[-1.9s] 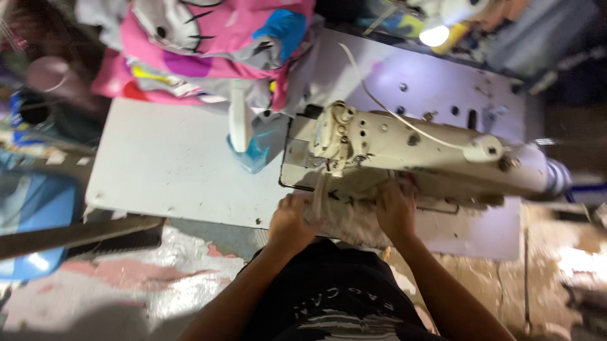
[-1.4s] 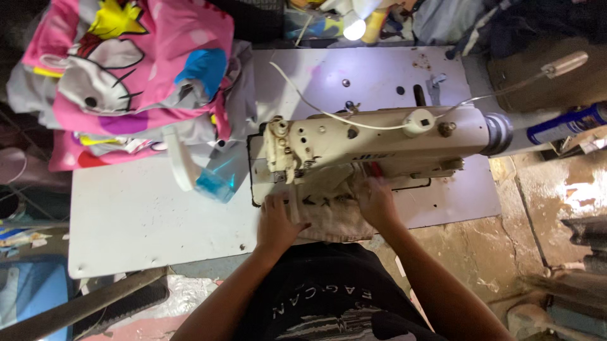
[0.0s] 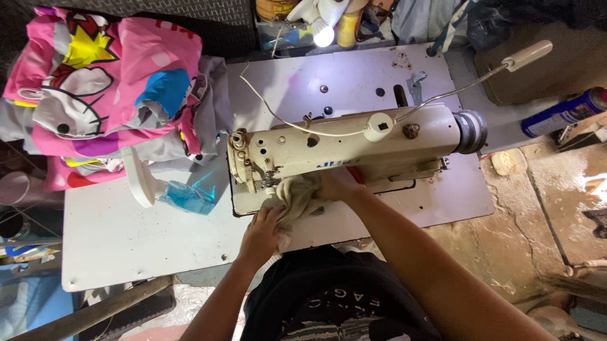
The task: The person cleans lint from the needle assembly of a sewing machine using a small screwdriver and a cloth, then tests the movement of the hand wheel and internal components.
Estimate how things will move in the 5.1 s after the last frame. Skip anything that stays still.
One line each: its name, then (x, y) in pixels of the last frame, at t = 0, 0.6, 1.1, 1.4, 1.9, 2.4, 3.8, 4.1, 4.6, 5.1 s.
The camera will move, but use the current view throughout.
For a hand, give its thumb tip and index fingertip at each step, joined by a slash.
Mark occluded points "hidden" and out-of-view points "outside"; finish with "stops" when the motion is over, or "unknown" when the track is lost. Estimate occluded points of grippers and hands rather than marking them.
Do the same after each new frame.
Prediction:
beige cleaning cloth: (300, 197) (354, 218) (345, 216) (389, 204) (386, 202) (395, 197) (327, 215) stops
spray bottle of blue cleaner: (175, 192) (175, 192) (175, 192) (175, 192) (175, 192) (175, 192) (130, 219) (75, 259) (59, 255) outside
small red tool: (356, 174) (356, 174) (356, 174) (356, 174) (325, 177) (298, 180) hidden hidden hidden hidden
left hand: (279, 232)/(280, 207) (325, 227)/(335, 212) (321, 231)/(330, 214) (354, 222)/(367, 207) (339, 183)/(333, 173) (295, 191)/(295, 178) (184, 205)/(165, 203) (145, 235)/(126, 237) (160, 224)/(119, 214) (196, 326)/(172, 335)
right hand: (314, 192)/(315, 176) (369, 232)/(373, 215) (360, 231)/(363, 211) (398, 217)/(400, 207) (415, 213)/(426, 195) (370, 226)/(367, 215) (252, 237)/(241, 233) (214, 185)/(206, 170) (145, 124)/(155, 127) unknown

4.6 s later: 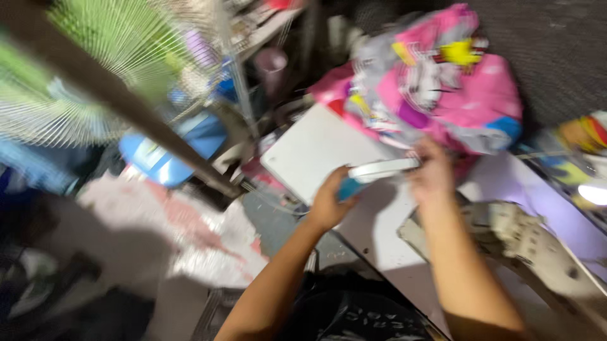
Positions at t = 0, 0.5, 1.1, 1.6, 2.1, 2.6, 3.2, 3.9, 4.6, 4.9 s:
spray bottle of blue cleaner: (358, 182) (341, 230) stops
brown woven plastic stool: (223, 308) (223, 308) (223, 308) outside outside outside (203, 266) (261, 259) stops
pile of pink cartoon-print fabric: (436, 90) (436, 90) (436, 90) (436, 90) (436, 90) (436, 90) (436, 90) (436, 90) (399, 142) (401, 133)
left hand: (354, 199)/(347, 165) (256, 263)/(234, 246) (156, 315)/(144, 312) outside outside (196, 335)/(201, 337) (225, 269)/(224, 267) (273, 177)/(267, 168) (332, 153)/(335, 155) (344, 150)/(349, 145)

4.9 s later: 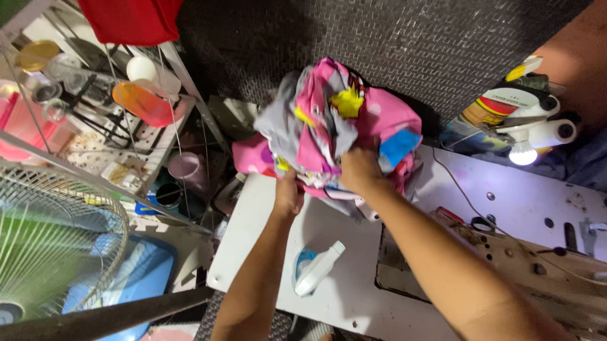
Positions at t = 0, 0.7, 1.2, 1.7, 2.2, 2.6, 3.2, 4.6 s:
spray bottle of blue cleaner: (312, 269) (312, 269) (312, 269) (312, 269) (312, 269) (317, 243) (317, 253) (288, 243)
pile of pink cartoon-print fabric: (337, 133) (300, 79) (308, 141) (314, 138) (312, 127) (311, 133) stops
left hand: (296, 171)/(299, 163) (263, 138)/(268, 123) (233, 189)/(250, 188) (220, 157)/(225, 168) (221, 177)/(221, 166) (317, 251)/(297, 210) (314, 241)/(310, 222) (415, 337)/(408, 337)
right hand: (344, 169)/(344, 157) (310, 116)/(308, 102) (307, 208)/(306, 171) (371, 152)/(368, 162) (362, 201)/(359, 188) (430, 340)/(426, 330) (440, 340)/(460, 309) outside

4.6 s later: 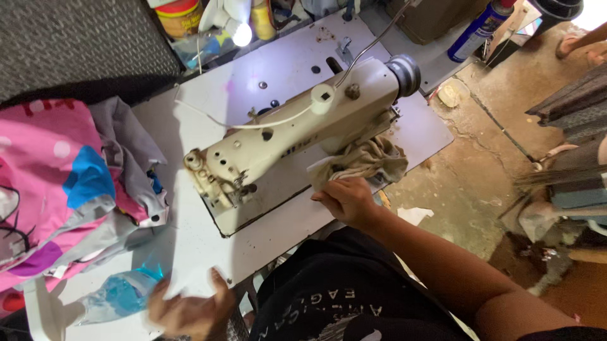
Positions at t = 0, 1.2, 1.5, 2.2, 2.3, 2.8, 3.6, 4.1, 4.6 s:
beige cleaning cloth: (362, 164) (361, 160) (351, 157) (331, 164) (329, 167) (201, 252) (413, 130) (308, 169) (314, 171)
left hand: (208, 267)/(183, 285) (337, 193)/(306, 172) (325, 181)/(310, 173) (304, 192)/(298, 174) (291, 201)/(285, 186) (206, 295)/(191, 292) (263, 207)/(257, 198) (293, 187)/(282, 177) (295, 184)/(278, 177)
right hand: (312, 199)/(325, 199) (395, 170)/(390, 136) (374, 169)/(370, 142) (326, 182)/(321, 162) (323, 189)/(317, 171) (211, 277)/(200, 274) (403, 139)/(400, 129) (298, 189)/(291, 173) (336, 174)/(328, 150)

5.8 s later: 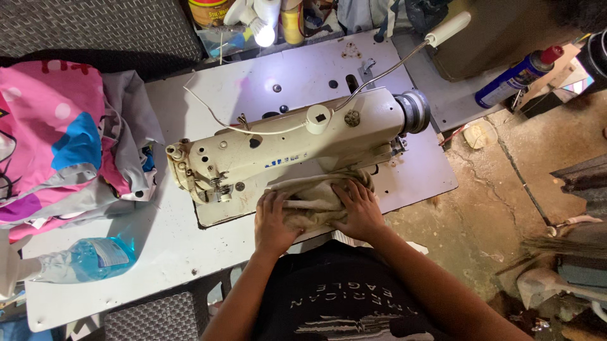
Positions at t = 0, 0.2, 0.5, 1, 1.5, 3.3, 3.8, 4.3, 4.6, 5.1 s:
long red-handled screwdriver: hidden hidden hidden hidden hidden hidden (508, 30) (589, 30) (497, 64) (431, 82)
left hand: (304, 230)/(283, 194) (304, 231)/(283, 194) (301, 225)/(286, 195) (297, 222)/(283, 194) (314, 153)/(306, 140) (318, 178)/(317, 168) (379, 168)/(386, 164) (415, 154)/(425, 144) (416, 157)/(414, 148) (398, 153)/(388, 153)
right hand: (331, 223)/(334, 184) (329, 224)/(335, 187) (341, 222)/(346, 194) (365, 189)/(367, 175) outside (411, 3)/outside outside/(606, 20) outside (513, 64)/(528, 42) (425, 88)/(435, 68)

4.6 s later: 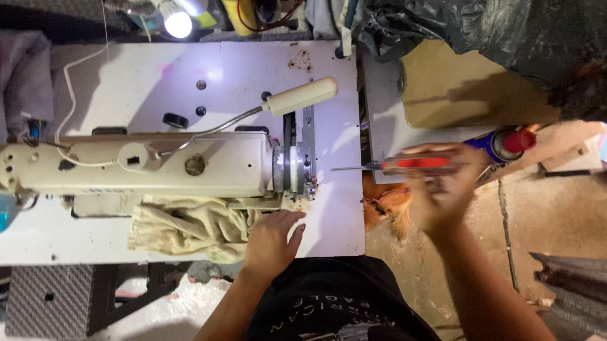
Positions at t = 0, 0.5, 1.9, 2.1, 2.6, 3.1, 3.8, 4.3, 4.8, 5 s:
long red-handled screwdriver: (403, 165) (337, 152) (337, 149) (336, 150) (326, 149) (329, 147) (334, 148) (331, 149) (328, 150) (330, 155)
left hand: (300, 229)/(303, 217) (315, 206)/(309, 199) (315, 204)/(309, 201) (316, 203)/(310, 202) (317, 204)/(313, 200) (317, 205)/(313, 201) (297, 212)/(295, 205) (307, 214)/(305, 206) stops
right hand: (425, 171)/(447, 152) (331, 156)/(344, 137) (331, 152)/(344, 134) (329, 154)/(343, 136) (311, 158)/(327, 141) (326, 153)/(331, 132) (339, 151)/(333, 130) (341, 146)/(337, 120) (342, 150)/(331, 134) (334, 152)/(330, 139)

